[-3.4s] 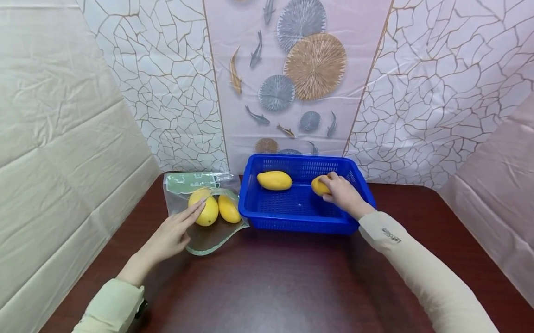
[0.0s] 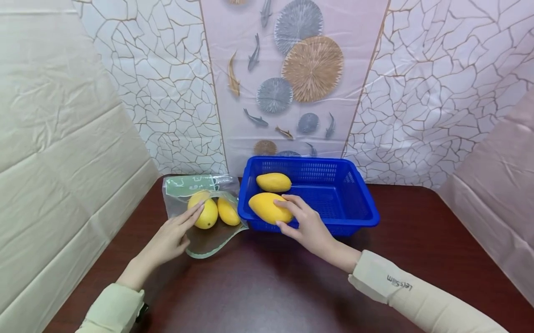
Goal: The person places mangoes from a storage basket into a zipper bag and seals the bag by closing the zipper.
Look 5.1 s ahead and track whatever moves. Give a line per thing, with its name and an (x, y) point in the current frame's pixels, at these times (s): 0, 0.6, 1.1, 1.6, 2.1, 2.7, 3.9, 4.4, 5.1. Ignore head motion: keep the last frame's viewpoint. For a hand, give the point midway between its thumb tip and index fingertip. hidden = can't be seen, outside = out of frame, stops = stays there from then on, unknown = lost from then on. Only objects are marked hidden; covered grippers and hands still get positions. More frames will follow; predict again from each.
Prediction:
yellow mango: (270, 208) (249, 228) (238, 239) (233, 246) (228, 250) (216, 241) (214, 215) stops
right hand: (280, 212) (259, 232) (246, 243) (237, 250) (233, 255) (220, 244) (215, 222) (213, 215) (216, 227)

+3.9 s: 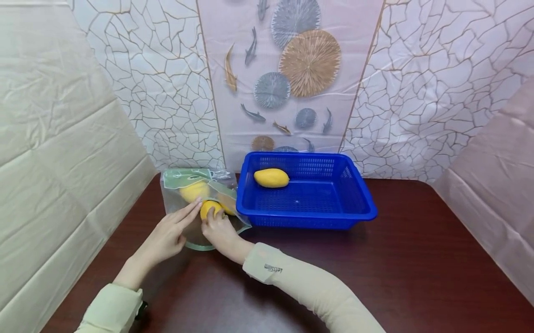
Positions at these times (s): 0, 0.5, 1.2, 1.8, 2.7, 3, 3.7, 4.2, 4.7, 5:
right hand: (213, 218) (211, 211) (215, 223) (216, 227) (216, 244) (213, 246) (221, 247) (231, 247) (239, 247) (244, 247)

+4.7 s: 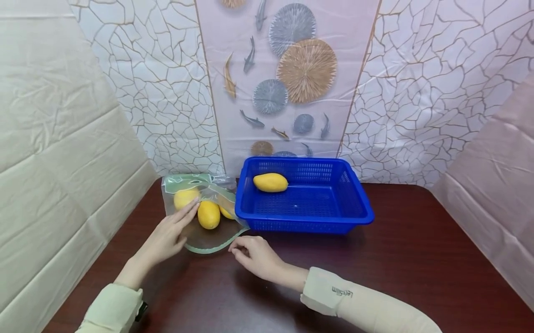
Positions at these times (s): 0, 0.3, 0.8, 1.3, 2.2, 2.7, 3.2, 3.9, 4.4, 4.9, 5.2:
right hand: (237, 250) (242, 249) (252, 246) (264, 226) (266, 199) (274, 189) (273, 190) (272, 186) (270, 183) (273, 181) (275, 187)

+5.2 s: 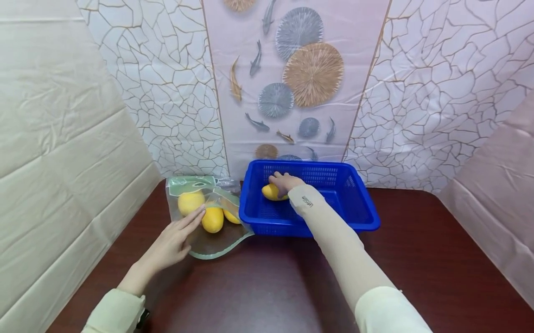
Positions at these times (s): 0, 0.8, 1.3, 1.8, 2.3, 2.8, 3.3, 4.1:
yellow mango: (275, 191) (280, 195) (283, 192) (287, 193) (289, 195) (293, 196) (298, 198) (300, 202)
right hand: (279, 191) (280, 197) (281, 192) (284, 191) (289, 195) (297, 197) (301, 198) (303, 203)

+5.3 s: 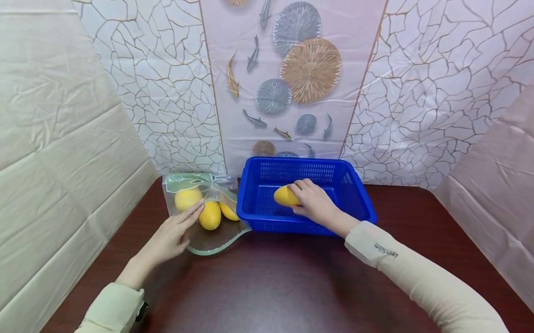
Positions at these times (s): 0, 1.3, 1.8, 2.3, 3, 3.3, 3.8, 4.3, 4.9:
yellow mango: (289, 195) (270, 211) (254, 228) (242, 239) (232, 242) (226, 247) (222, 243) (216, 237) (214, 229)
right hand: (294, 197) (276, 215) (262, 232) (249, 242) (237, 242) (232, 247) (228, 243) (219, 237) (213, 230)

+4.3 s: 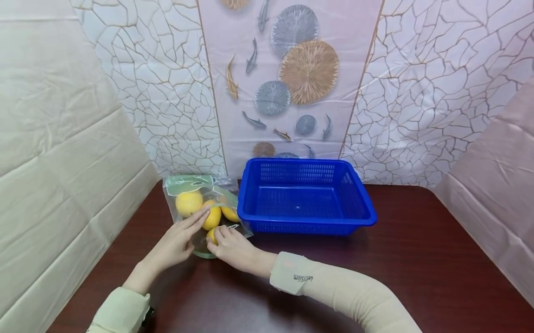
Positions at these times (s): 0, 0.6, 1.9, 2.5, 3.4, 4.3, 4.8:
yellow mango: (217, 238) (215, 230) (211, 215) (206, 215) (192, 220) stops
left hand: (207, 226) (205, 227) (194, 223) (183, 226) (185, 241) (176, 244) (171, 238)
right hand: (220, 238) (214, 231) (209, 220) (207, 227) (208, 244) (207, 255) (204, 255)

